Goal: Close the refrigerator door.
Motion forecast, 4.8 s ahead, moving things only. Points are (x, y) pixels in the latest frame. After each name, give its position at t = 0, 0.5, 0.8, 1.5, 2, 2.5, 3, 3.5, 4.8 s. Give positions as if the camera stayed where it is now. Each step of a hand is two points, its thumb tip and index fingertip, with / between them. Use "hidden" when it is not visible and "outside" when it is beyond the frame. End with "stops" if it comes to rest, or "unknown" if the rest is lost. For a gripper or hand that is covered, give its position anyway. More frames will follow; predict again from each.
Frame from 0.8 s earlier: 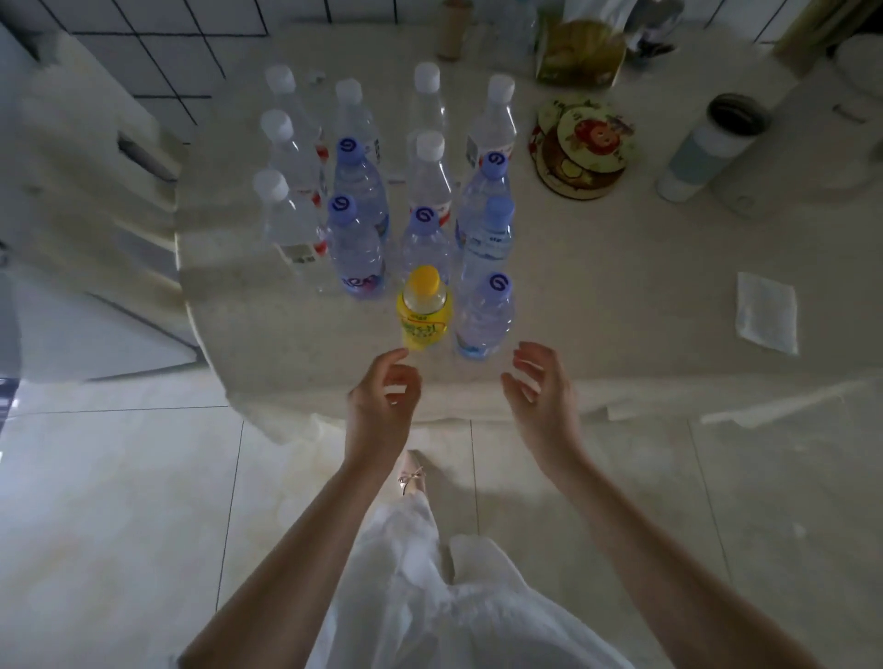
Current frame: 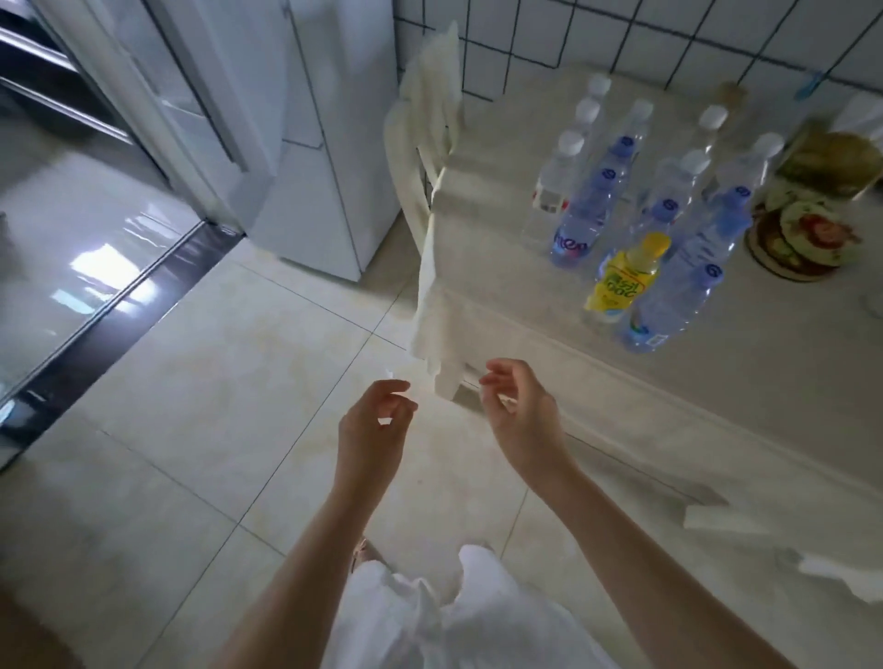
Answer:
white upper refrigerator door: (255, 90) (255, 90) (255, 90) outside outside outside outside outside outside
left hand: (403, 408)/(410, 390) (198, 299)/(204, 281) (161, 187)/(159, 166) (131, 92)/(97, 52) outside outside outside outside outside
right hand: (485, 384)/(486, 367) (229, 237)/(235, 220) (181, 104)/(209, 77) (90, 6)/outside outside outside outside outside outside

